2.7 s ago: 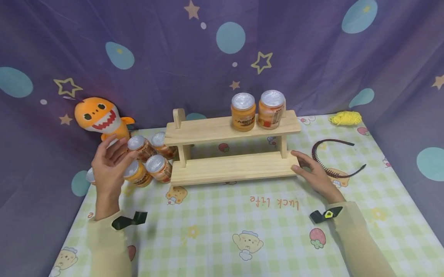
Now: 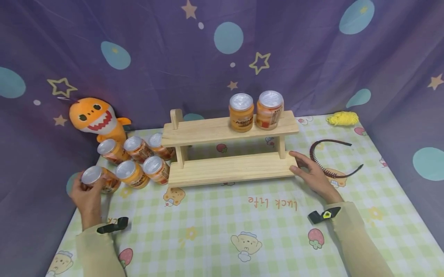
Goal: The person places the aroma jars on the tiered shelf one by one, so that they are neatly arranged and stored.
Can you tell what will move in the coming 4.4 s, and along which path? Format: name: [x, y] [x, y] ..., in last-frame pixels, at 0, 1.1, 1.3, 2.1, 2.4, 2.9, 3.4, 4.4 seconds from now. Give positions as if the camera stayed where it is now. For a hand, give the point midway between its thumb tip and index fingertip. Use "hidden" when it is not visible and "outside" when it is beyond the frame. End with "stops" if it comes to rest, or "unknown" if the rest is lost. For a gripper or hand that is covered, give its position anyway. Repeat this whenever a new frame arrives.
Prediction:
orange aroma jar with picture label: [101, 179] [98, 181] [95, 180] [84, 176] [83, 174] [85, 168] [96, 158] [131, 139]
left hand: [91, 173] [89, 174] [88, 174] [77, 169] [76, 166] [76, 161] [89, 150] [123, 129]

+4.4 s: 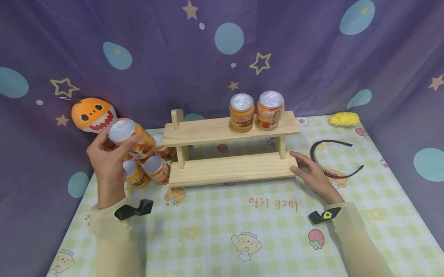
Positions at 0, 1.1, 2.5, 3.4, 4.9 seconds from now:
orange aroma jar with picture label: [132, 138] [171, 125] [212, 118] stops
left hand: [124, 129] [166, 117] [208, 108] [209, 106] [147, 120]

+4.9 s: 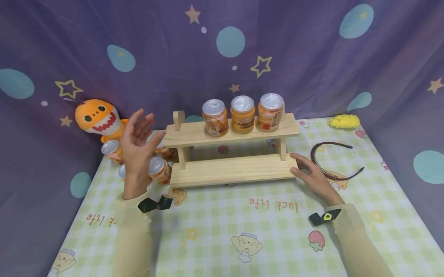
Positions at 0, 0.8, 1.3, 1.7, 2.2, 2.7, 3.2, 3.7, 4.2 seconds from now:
left hand: [149, 121] [123, 136] [111, 148] [108, 156] [113, 163] [122, 165] [127, 167] stops

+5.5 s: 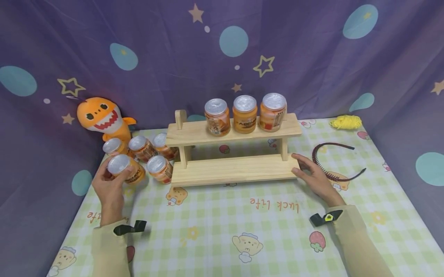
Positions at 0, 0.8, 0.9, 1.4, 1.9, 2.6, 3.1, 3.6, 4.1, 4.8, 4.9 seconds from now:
orange aroma jar with dark lettering: [127, 169] [121, 158] [121, 156] [124, 149] [134, 140] [162, 125] [179, 121] [187, 121] stops
left hand: [118, 162] [114, 149] [113, 148] [116, 140] [126, 128] [156, 114] [174, 110] [182, 110] [185, 110] [181, 109] [179, 109]

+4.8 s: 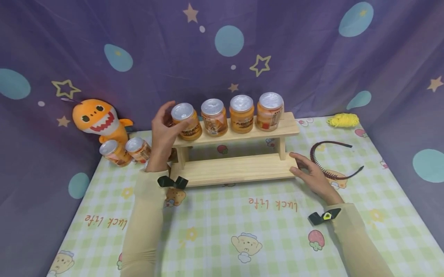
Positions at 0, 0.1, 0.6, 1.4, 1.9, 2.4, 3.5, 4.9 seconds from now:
left hand: [178, 110] [175, 110] [158, 109] [124, 128] [124, 146] [132, 157] [150, 163] [147, 162]

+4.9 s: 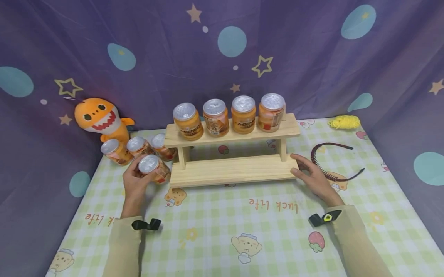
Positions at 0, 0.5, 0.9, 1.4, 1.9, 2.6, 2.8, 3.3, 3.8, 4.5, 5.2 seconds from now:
orange aroma jar with picture label: [155, 169] [150, 166] [150, 165] [155, 162] [168, 159] [192, 157] [199, 156] [216, 156] [231, 156] [256, 158] [271, 160]
left hand: [148, 162] [144, 158] [144, 157] [151, 154] [163, 151] [188, 149] [195, 149] [212, 148] [230, 149] [256, 152] [272, 153]

